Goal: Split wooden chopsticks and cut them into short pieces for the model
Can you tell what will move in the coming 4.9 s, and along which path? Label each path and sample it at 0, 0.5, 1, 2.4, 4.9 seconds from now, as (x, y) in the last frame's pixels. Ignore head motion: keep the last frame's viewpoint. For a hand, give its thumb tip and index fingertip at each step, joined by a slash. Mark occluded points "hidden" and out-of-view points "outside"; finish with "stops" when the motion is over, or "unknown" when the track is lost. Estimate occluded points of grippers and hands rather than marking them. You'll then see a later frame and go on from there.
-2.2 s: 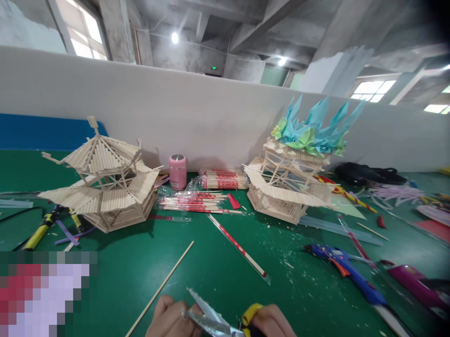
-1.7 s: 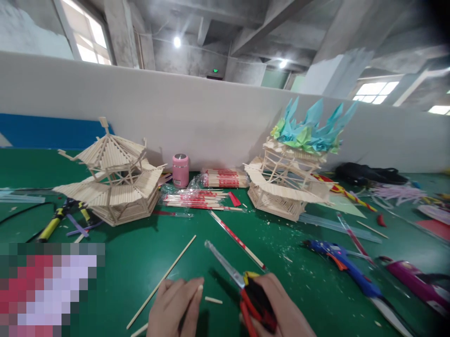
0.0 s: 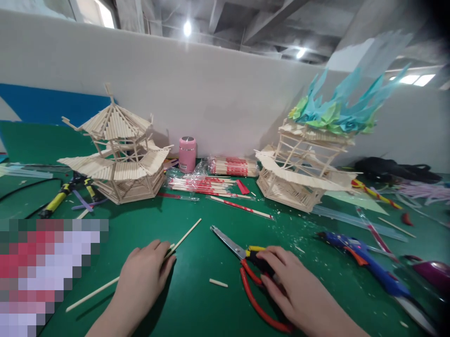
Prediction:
red and yellow handled scissors: (252, 262) (259, 246) stops
long bare wooden chopstick: (167, 256) (167, 256) (167, 256) (184, 237) (177, 279)
shortened bare wooden chopstick: (121, 277) (124, 276) (127, 276) (181, 294) hidden
left hand: (169, 253)/(170, 256) (166, 252)/(168, 266) (167, 254)/(167, 267) (212, 293)/(215, 300) (163, 262)/(168, 259)
right hand: (266, 273)/(254, 259) (252, 261)/(242, 254) (248, 232)/(243, 236) (190, 238)/(188, 240) unknown

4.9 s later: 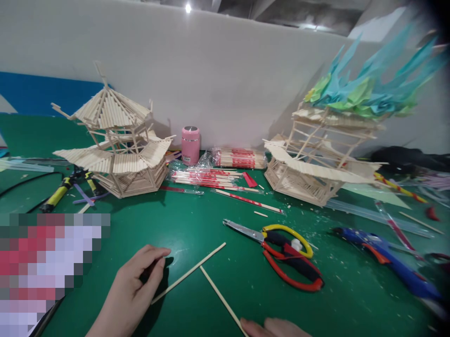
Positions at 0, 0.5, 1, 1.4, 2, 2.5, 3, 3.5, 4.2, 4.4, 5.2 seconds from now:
long bare wooden chopstick: (182, 278) (186, 275) (190, 272) (187, 275) (181, 272) (179, 274) (178, 274) (178, 277) stops
shortened bare wooden chopstick: hidden hidden (235, 306) (244, 292) (236, 283) (238, 281) (237, 283) (236, 284) (240, 269) (235, 255) (238, 279)
left hand: (166, 260)/(172, 257) (192, 268)/(198, 275) (194, 268)/(199, 276) (189, 269)/(195, 270) (185, 267)/(187, 267) (183, 266)/(187, 268) (184, 267)/(187, 270) (182, 261)/(189, 261) (185, 267)/(196, 265) (181, 261)/(189, 255) (179, 261)/(185, 262)

